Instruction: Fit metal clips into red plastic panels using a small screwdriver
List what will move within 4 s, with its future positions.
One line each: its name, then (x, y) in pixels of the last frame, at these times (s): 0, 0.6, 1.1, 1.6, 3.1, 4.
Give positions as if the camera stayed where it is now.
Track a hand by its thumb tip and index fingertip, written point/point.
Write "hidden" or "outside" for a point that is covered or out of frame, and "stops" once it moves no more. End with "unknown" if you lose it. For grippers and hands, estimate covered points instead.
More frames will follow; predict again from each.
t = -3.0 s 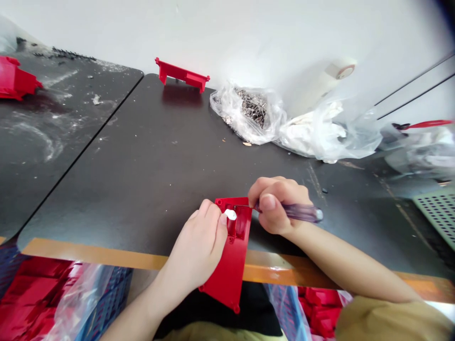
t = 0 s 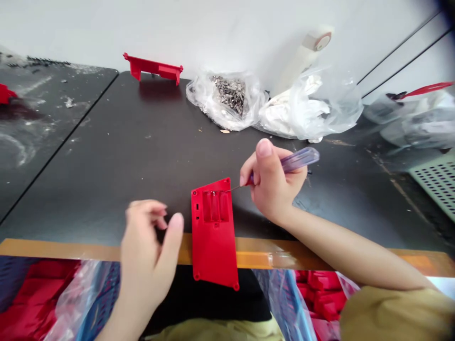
red plastic panel with battery compartment: (214, 234) (219, 235) (220, 244) (224, 241) (223, 245) (223, 247)
small purple-handled screwdriver: (274, 170) (271, 182) (271, 168) hidden (266, 173) (262, 176)
left hand: (180, 214)/(170, 208) (195, 196)/(194, 206) (200, 194)/(194, 188) (201, 194)/(201, 193) stops
right hand: (259, 144)/(254, 185) (248, 165)/(253, 189) (250, 152)/(258, 179) unknown

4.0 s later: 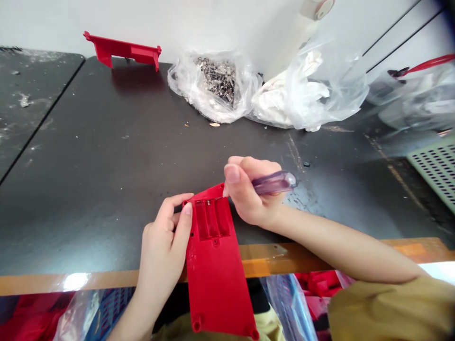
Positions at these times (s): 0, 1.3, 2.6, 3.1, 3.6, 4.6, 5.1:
red plastic panel with battery compartment: (217, 263) (216, 259) (216, 248) (212, 253) (212, 253) (210, 252) (209, 256)
small purple-handled screwdriver: (256, 188) (255, 184) (254, 188) (255, 194) (254, 197) (251, 188) (243, 185)
right hand: (218, 166)/(252, 194) (227, 166)/(249, 195) (227, 168)/(244, 199) (229, 176)/(238, 202) (230, 178)/(243, 203) (225, 167)/(245, 196) (210, 166)/(241, 195)

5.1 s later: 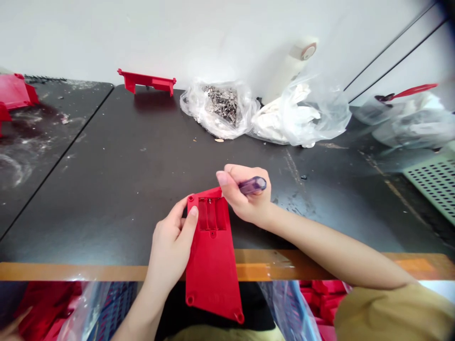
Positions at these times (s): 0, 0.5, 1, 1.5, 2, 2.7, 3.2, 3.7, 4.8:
small purple-handled screwdriver: (242, 189) (245, 187) (241, 183) (238, 184) (237, 183) (233, 182) (233, 186) (232, 200) (235, 186)
right hand: (216, 173)/(241, 198) (221, 171)/(240, 198) (218, 169)/(238, 194) (214, 173)/(228, 194) (213, 176)/(226, 192) (208, 186)/(223, 190) (205, 185)/(224, 196) (204, 195)/(225, 204) (206, 175)/(225, 196)

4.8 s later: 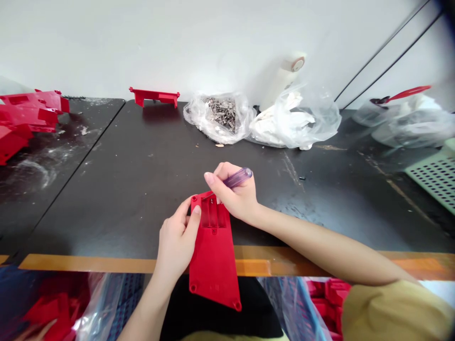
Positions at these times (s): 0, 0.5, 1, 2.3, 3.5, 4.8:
red plastic panel with battery compartment: (214, 250) (214, 251) (213, 246) (245, 206) (230, 193) (236, 285)
small purple-handled screwdriver: (232, 183) (229, 186) (250, 158) (300, 247) (265, 222) (256, 222)
left hand: (199, 205)/(201, 198) (199, 204)/(200, 197) (199, 206)/(201, 197) (226, 206)/(218, 197) (178, 303)/(174, 301) (213, 217)/(215, 221)
right hand: (205, 173)/(224, 193) (207, 174)/(226, 193) (231, 137)/(243, 161) (262, 234)/(265, 234) (238, 214)/(238, 212) (225, 214)/(232, 217)

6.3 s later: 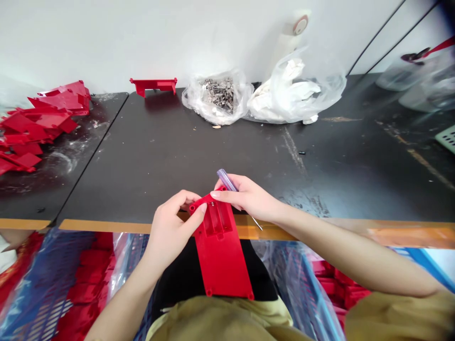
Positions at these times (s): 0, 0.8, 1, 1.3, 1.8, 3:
red plastic panel with battery compartment: (221, 245) (221, 247) (220, 245) (221, 247) (218, 238) (214, 207)
small purple-handled screwdriver: (238, 197) (240, 198) (239, 198) (241, 198) (269, 191) (265, 181)
small metal clip: (213, 204) (214, 203) (214, 202) (214, 204) (222, 197) hidden
left hand: (202, 205)/(203, 207) (200, 206)/(201, 198) (200, 205)/(204, 206) (201, 204)/(200, 201) (200, 199)/(205, 204) (210, 245)/(226, 257)
right hand: (209, 197)/(219, 197) (210, 194)/(219, 196) (210, 194)/(219, 196) (210, 195)/(220, 197) (223, 187)/(236, 188) (268, 181)/(272, 176)

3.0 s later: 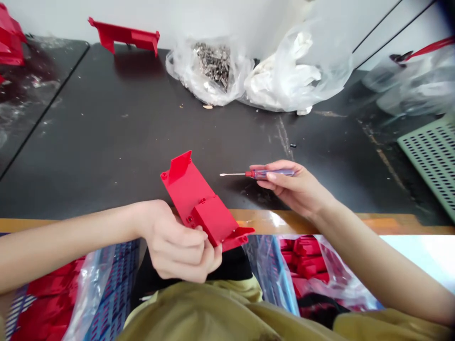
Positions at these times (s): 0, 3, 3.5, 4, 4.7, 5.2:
red plastic panel with battery compartment: (201, 201) hidden (209, 174) (211, 170) stops
small purple-handled screwdriver: (259, 174) (245, 211) (252, 181) (255, 191) (254, 199) (250, 201)
right hand: (264, 175)/(267, 168) (242, 218)/(252, 224) (249, 183)/(255, 184) (253, 200)/(249, 199) (249, 202)/(249, 207) (244, 203)/(246, 206)

